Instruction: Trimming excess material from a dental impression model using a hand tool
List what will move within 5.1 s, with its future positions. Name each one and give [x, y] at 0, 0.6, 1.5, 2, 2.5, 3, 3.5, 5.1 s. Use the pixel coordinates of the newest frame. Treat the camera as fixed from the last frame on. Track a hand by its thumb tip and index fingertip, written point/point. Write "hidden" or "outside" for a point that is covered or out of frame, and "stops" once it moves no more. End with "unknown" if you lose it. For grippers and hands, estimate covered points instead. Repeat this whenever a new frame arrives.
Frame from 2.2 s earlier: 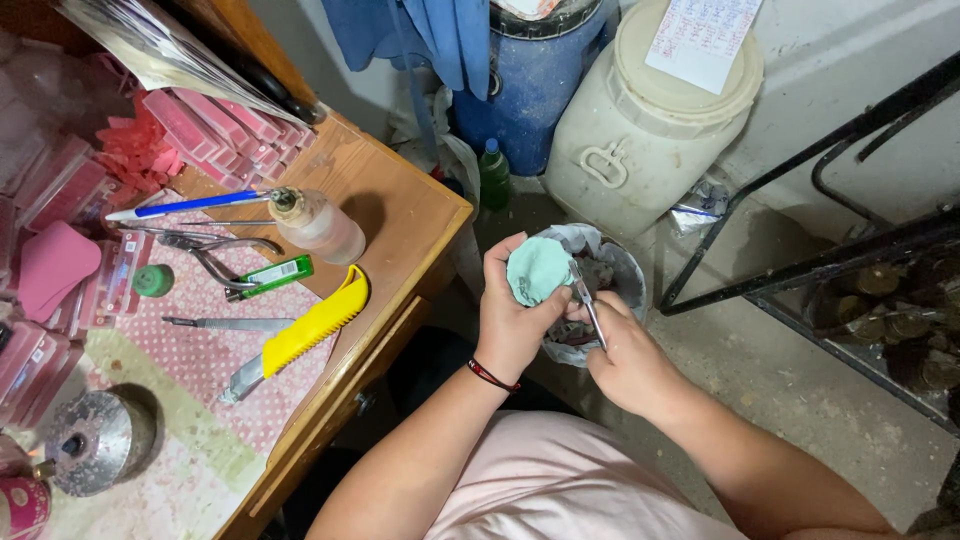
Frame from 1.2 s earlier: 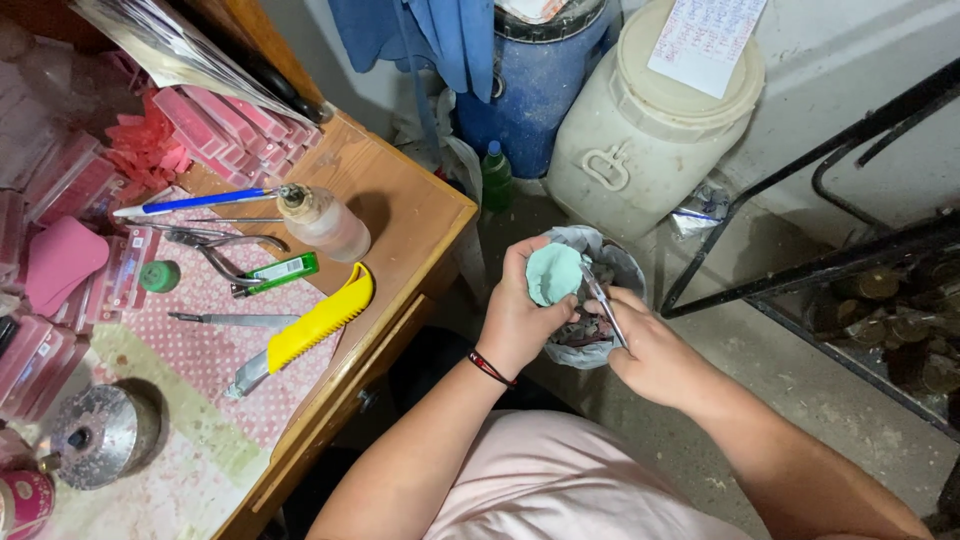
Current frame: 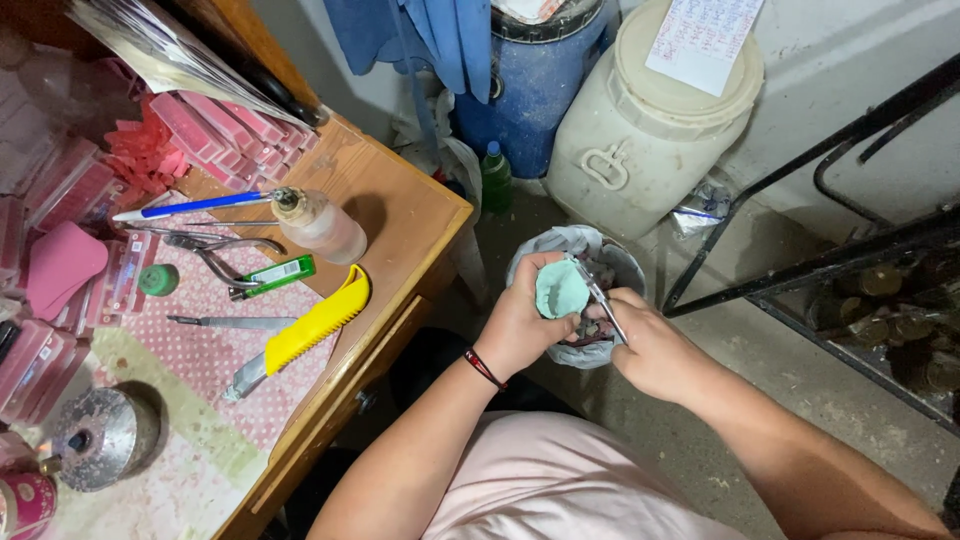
mint green dental model: [561, 288] [542, 272] [536, 257] [542, 287] [544, 274] [546, 280] [556, 293] [611, 300]
metal plaster nippers: [598, 297] [598, 305] [592, 296] [603, 288] [592, 310] [600, 305] [606, 309] [660, 268]
left hand: [576, 319]/[567, 262] [564, 298]/[541, 244] [554, 294]/[519, 224] [544, 284]/[538, 261] [545, 273]/[534, 261] [544, 274]/[534, 268] [555, 287]/[546, 276] [608, 296]/[614, 270]
right hand: [625, 348]/[592, 321] [623, 357]/[580, 322] [605, 353]/[568, 306] [612, 343]/[576, 299] [605, 369]/[561, 314] [619, 350]/[589, 338] [629, 348]/[600, 335] [687, 288]/[664, 250]

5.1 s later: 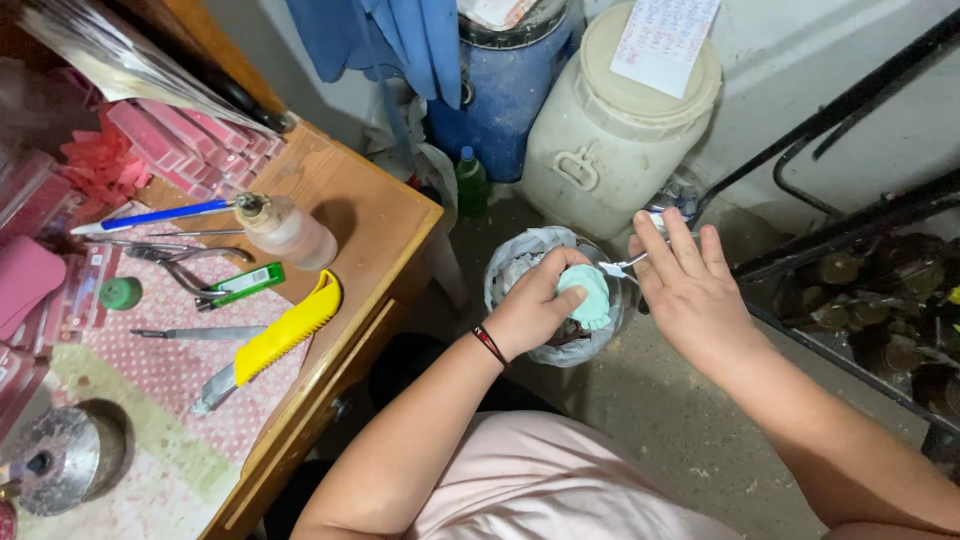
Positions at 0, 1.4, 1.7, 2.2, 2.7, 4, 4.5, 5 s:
mint green dental model: [585, 295] [519, 307] [503, 318] [470, 341] [529, 325] [510, 302] [503, 299] [498, 291]
yellow utility knife: [271, 341] [271, 341] [270, 347] [380, 313] [587, 312] [548, 300] [532, 291] [525, 287]
left hand: [583, 292]/[587, 266] [508, 307]/[507, 278] [488, 312]/[484, 283] [474, 338]/[466, 306] [522, 308]/[533, 286] [501, 278]/[519, 260] [492, 278]/[509, 260] [481, 271]/[497, 254]

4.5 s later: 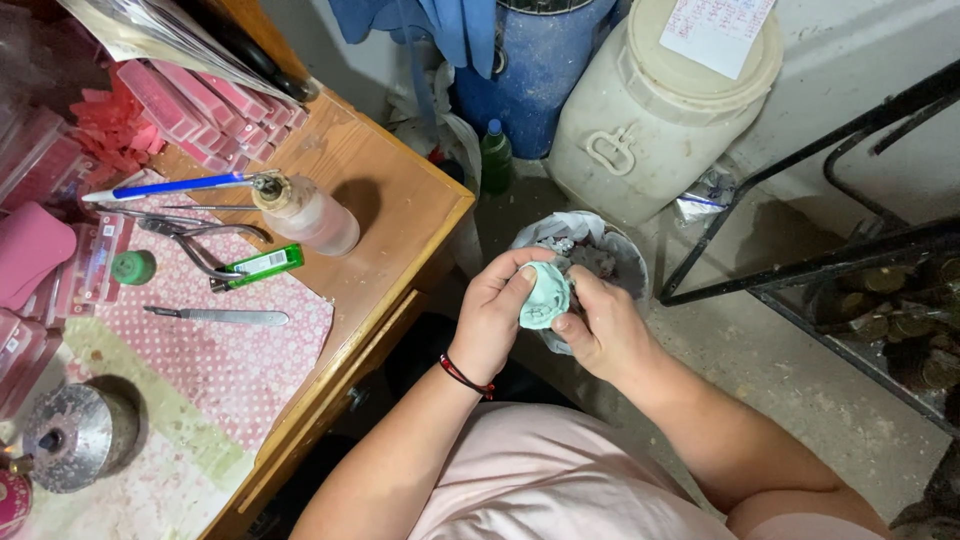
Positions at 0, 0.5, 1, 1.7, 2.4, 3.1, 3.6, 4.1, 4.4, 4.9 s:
yellow utility knife: [570, 285] [561, 279] [577, 282] [555, 271] [565, 272] [564, 268] [578, 271] [568, 273] stops
left hand: [532, 270]/[551, 252] [519, 262]/[538, 245] [541, 278]/[529, 259] [532, 271]/[535, 252] [532, 272]/[538, 258] [525, 269]/[531, 255] [545, 294]/[530, 270] [537, 286]/[538, 258] [539, 292]/[539, 275] [535, 286]/[533, 272]
right hand: [550, 320]/[560, 273] [553, 298]/[556, 283] [563, 309]/[564, 265] [553, 280]/[547, 288] [540, 323]/[568, 266] [541, 311]/[564, 260] [582, 319]/[560, 268] [556, 341]/[558, 286] [569, 360]/[557, 266] [554, 337]/[549, 291]

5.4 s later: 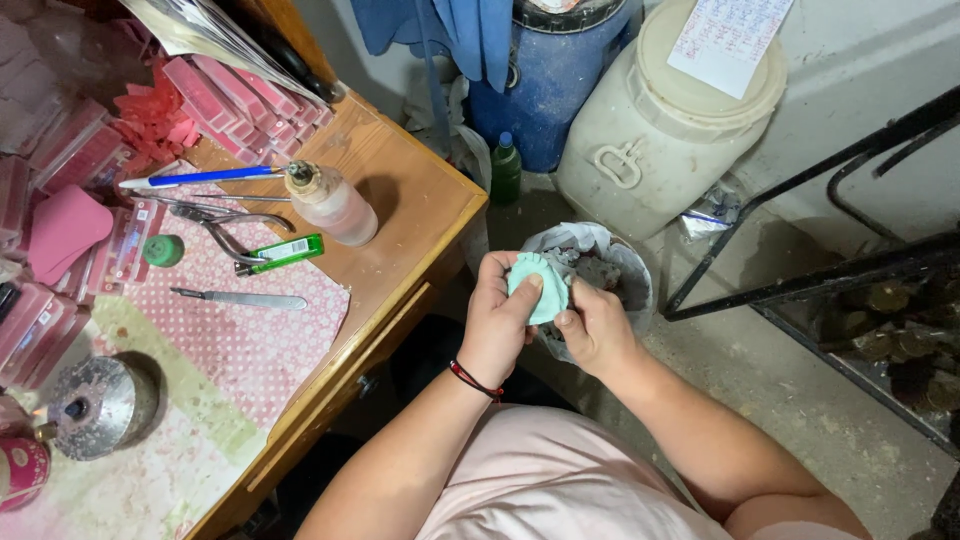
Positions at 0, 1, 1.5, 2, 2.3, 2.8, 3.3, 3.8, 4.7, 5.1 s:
yellow utility knife: hidden hidden [568, 283] [573, 283] [575, 283] [580, 283] [577, 288] [579, 282] [591, 296] [584, 295]
left hand: [536, 278]/[532, 267] [524, 273]/[518, 261] [512, 268]/[505, 253] [530, 277]/[533, 254] [521, 273]/[521, 252] [541, 291]/[549, 267] [539, 291]/[547, 271] [533, 288]/[536, 270] [562, 344]/[554, 269] [566, 332]/[550, 271]
right hand: [551, 309]/[556, 301] [545, 308]/[555, 278] [544, 306]/[562, 273] [543, 315]/[548, 290] [550, 299]/[566, 320] [547, 359]/[586, 280] [545, 353]/[587, 283] [551, 338]/[585, 276] [561, 354]/[572, 272] [564, 328]/[569, 274]

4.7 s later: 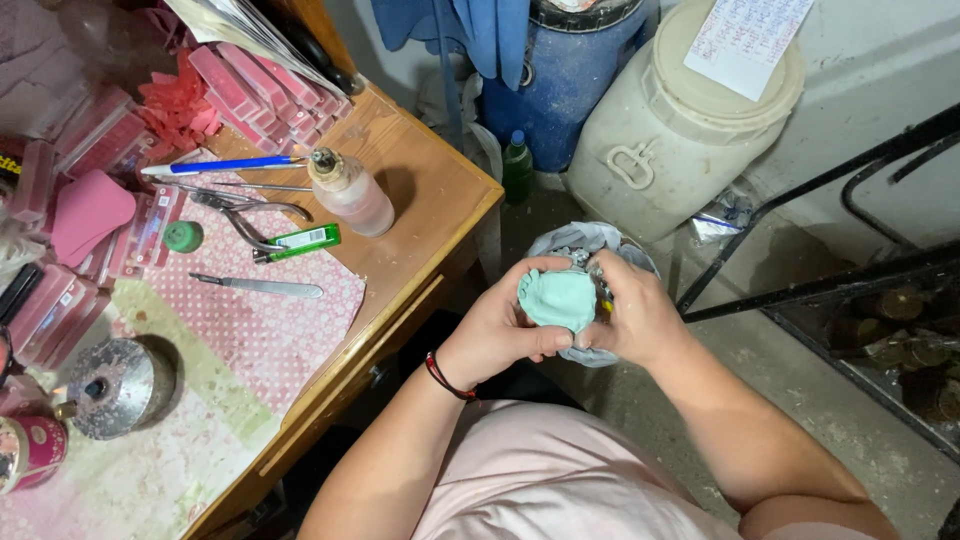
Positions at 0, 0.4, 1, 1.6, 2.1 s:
left hand: [574, 341]/[567, 266] [578, 330]/[562, 268] [578, 319]/[557, 274] [577, 317]/[550, 267] [571, 324]/[556, 273]
right hand: [572, 351]/[584, 270] [576, 326]/[581, 272] [577, 303]/[574, 312] [577, 302]/[590, 302] [580, 321]/[597, 291]

